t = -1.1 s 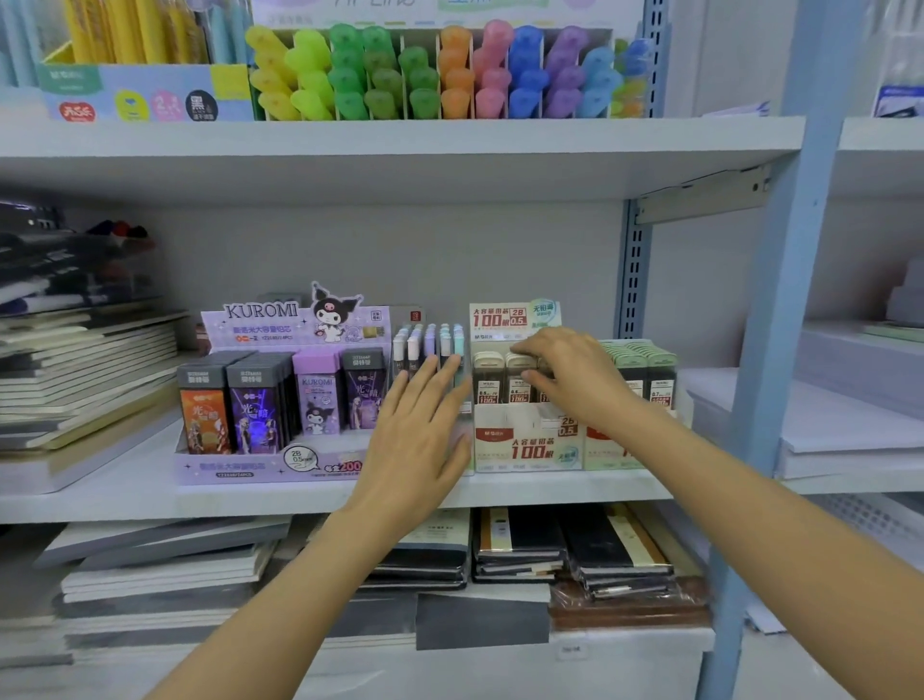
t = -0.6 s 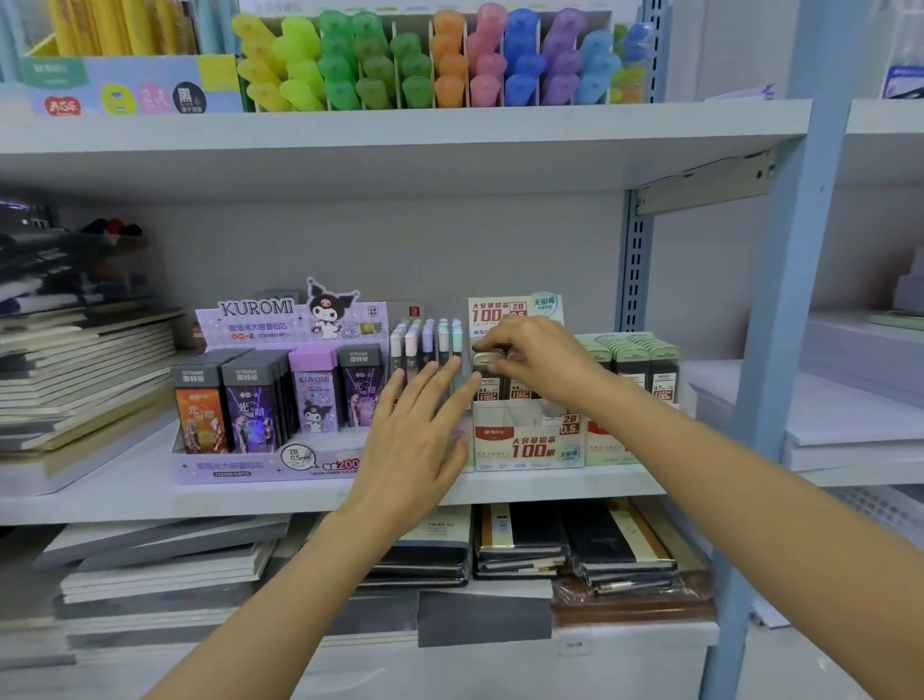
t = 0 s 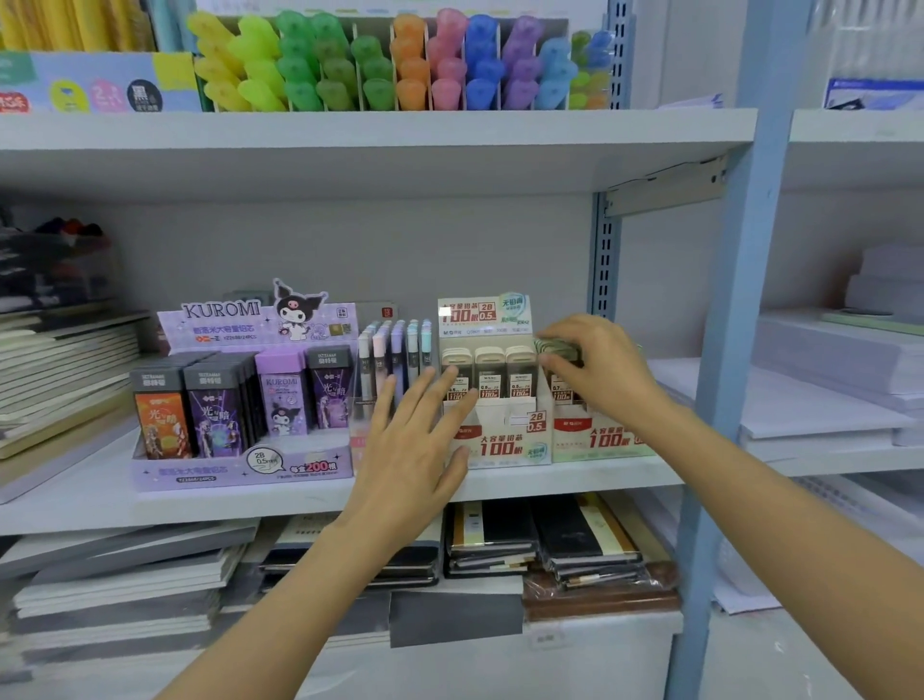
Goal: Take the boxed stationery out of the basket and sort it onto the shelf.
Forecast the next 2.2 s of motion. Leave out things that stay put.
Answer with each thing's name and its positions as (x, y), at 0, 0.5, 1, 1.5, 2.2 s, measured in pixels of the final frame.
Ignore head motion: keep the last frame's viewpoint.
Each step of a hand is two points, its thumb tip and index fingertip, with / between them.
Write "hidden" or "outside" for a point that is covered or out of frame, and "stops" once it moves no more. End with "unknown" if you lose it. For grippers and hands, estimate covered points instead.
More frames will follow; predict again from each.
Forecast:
left hand: (464, 442)/(471, 389) (561, 362)/(548, 327) (558, 356)/(548, 321) (430, 370)/(415, 316) (280, 364)/(247, 324)
right hand: (539, 353)/(536, 330) (621, 353)/(618, 329) (626, 339)/(610, 320) (498, 360)/(484, 314) (371, 354)/(362, 317)

